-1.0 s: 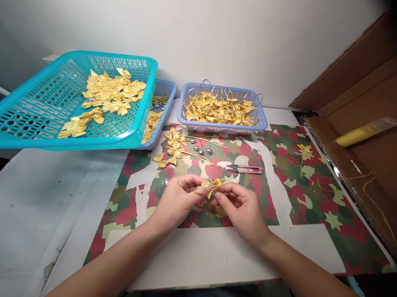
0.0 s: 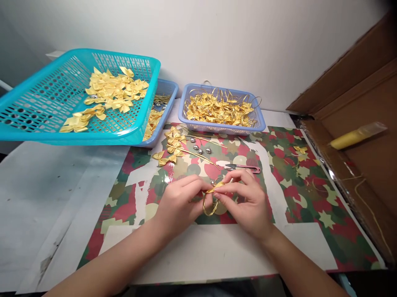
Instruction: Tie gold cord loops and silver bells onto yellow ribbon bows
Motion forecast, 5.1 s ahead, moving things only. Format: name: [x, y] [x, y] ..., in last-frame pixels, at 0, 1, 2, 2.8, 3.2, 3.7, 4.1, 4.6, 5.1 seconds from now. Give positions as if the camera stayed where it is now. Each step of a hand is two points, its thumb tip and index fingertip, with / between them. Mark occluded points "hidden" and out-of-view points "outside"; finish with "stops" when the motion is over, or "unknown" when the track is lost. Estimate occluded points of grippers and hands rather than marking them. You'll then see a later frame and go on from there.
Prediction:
yellow ribbon bow with gold loop and bell: [214, 190] [210, 174] [208, 184] [206, 188] [197, 175] [213, 192] [201, 175] [206, 174] [211, 173]
needle with thin gold thread: hidden [248, 192] [299, 138] [220, 144] [206, 157] [211, 160] [213, 162] [216, 165] [219, 168]
left hand: [210, 190]/[212, 194] [201, 177]/[203, 181] [202, 184]/[203, 189] [181, 135]/[179, 157] [193, 143]/[200, 141] [215, 169]/[218, 182] [202, 155]/[207, 163] [213, 170]/[216, 183] [211, 181]/[221, 172]
right hand: [218, 190]/[214, 192] [288, 195]/[287, 198] outside [238, 139]/[237, 144] [210, 173]/[214, 176] [208, 146]/[207, 150] [207, 157]/[197, 160] [204, 165]/[199, 167] [230, 167]/[227, 173]

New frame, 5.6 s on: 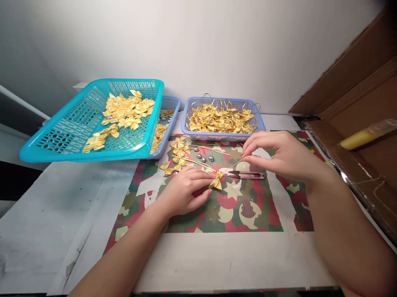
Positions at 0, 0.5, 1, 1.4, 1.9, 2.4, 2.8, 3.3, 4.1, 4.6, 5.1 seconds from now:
yellow ribbon bow with gold loop and bell: [217, 181] [219, 189] [218, 190] [217, 190] [216, 192] [218, 194] stops
needle with thin gold thread: [234, 165] [231, 169] [219, 173] [210, 176] [208, 171] [203, 170] [206, 170] [203, 170] [197, 167] [201, 180] hidden
left hand: [210, 191]/[220, 188] [209, 191]/[219, 191] [222, 174]/[224, 182] [212, 162]/[220, 169] [209, 159]/[217, 166] [191, 150]/[197, 153] [197, 157]/[206, 161] [191, 154]/[201, 158] [171, 136]/[181, 143] [197, 159]/[196, 168] [215, 185]/[212, 192]
right hand: [245, 158]/[248, 163] [241, 159]/[243, 164] [215, 166]/[216, 172] [219, 171]/[222, 174] [207, 183]/[210, 187] [219, 194]/[219, 195] [222, 188]/[220, 186] [218, 185]/[217, 191] [221, 190]/[222, 196] stops

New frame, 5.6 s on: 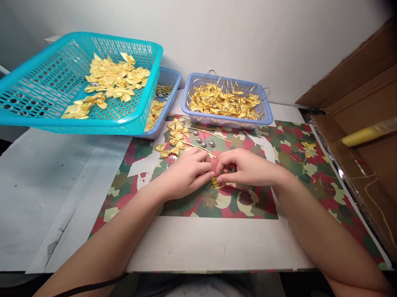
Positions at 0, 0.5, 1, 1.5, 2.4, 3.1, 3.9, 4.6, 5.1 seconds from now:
yellow ribbon bow with gold loop and bell: [217, 182] [216, 181] [219, 179] [218, 183] [220, 177] [226, 173] [225, 170] [225, 170] [226, 174]
left hand: [216, 173]/[209, 181] [214, 170]/[209, 179] [213, 169]/[213, 176] [211, 169]/[207, 177] [206, 161]/[199, 171] [208, 168]/[198, 180] [207, 170]/[196, 180] [202, 166]/[191, 174] [195, 168]/[187, 174]
right hand: [219, 179]/[219, 183] [222, 181]/[222, 187] [224, 172]/[220, 175] [218, 180]/[221, 186] [223, 175]/[222, 180] [228, 178]/[225, 171] [225, 172]/[219, 171] [231, 172]/[228, 178] [232, 175]/[230, 183]

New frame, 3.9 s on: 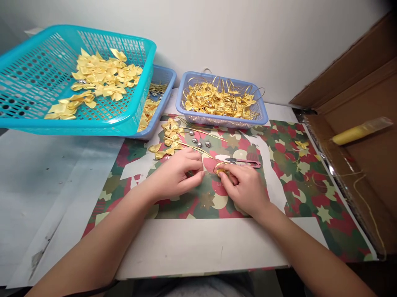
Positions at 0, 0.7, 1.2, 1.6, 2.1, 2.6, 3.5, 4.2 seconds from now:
yellow ribbon bow with gold loop and bell: [221, 171] [222, 171] [222, 174] [222, 173] [218, 177] stops
pink thread snips: [244, 163] [244, 163] [244, 163] [244, 163] [244, 163] [244, 163] [249, 170] [228, 179]
left hand: [204, 171]/[192, 181] [198, 167]/[187, 175] [191, 169]/[183, 175] [200, 167]/[205, 162] [213, 176]/[205, 184] [211, 177]/[202, 185] [210, 177]/[204, 184] [212, 177]/[205, 186]
right hand: [222, 173]/[215, 171] [227, 172]/[224, 178] [228, 175]/[227, 183] [227, 175]/[223, 181] [223, 175]/[218, 180] [223, 179]/[218, 183] [251, 165]/[250, 170] [227, 182]/[232, 183]

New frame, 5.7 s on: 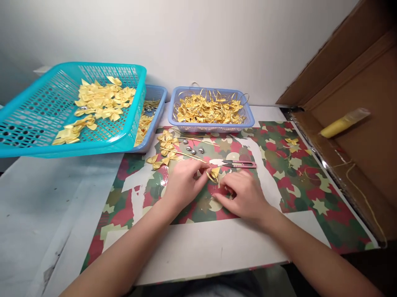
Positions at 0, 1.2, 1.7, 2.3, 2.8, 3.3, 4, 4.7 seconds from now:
yellow ribbon bow with gold loop and bell: [214, 173] [223, 179] [223, 177] [220, 186] [216, 176] [218, 183] [217, 180] [219, 187]
left hand: [208, 170]/[209, 170] [217, 181]/[218, 186] [215, 187]/[217, 191] [223, 187]/[216, 183] [217, 182]/[216, 173] [213, 184]/[212, 188] [213, 185]/[214, 187] [219, 190]/[217, 193]
right hand: [217, 190]/[226, 194] [230, 184]/[231, 198] [229, 183]/[230, 195] [229, 184]/[230, 188] [226, 182]/[228, 190] [227, 184]/[221, 187] [222, 184]/[222, 187] [227, 188]/[233, 199]

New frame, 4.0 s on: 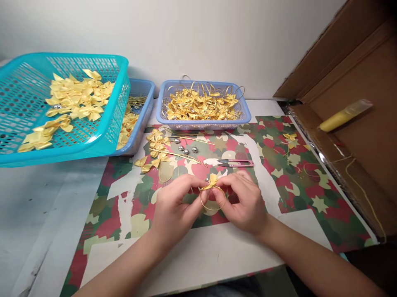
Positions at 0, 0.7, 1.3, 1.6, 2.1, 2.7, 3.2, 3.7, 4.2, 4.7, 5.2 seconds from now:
yellow ribbon bow with gold loop and bell: [211, 184] [213, 191] [212, 194] [211, 193] [212, 195] [213, 197] [214, 197] [213, 190] hidden hidden hidden
left hand: [207, 189]/[207, 192] [213, 195]/[212, 197] [216, 193]/[211, 199] [213, 189]/[209, 197] [209, 195]/[208, 203] [213, 196]/[203, 208] [211, 196]/[207, 207] [209, 188]/[204, 199] [185, 173]/[181, 180] [165, 172]/[164, 174] [151, 174]/[154, 180]
right hand: [217, 188]/[217, 192] [222, 192]/[228, 205] [224, 195]/[228, 204] [218, 191]/[221, 201] [215, 194]/[221, 202] [216, 197]/[229, 209] [220, 193]/[223, 205] [221, 185]/[227, 200] [223, 113]/[221, 122] [238, 105]/[240, 105] [185, 189]/[186, 187]

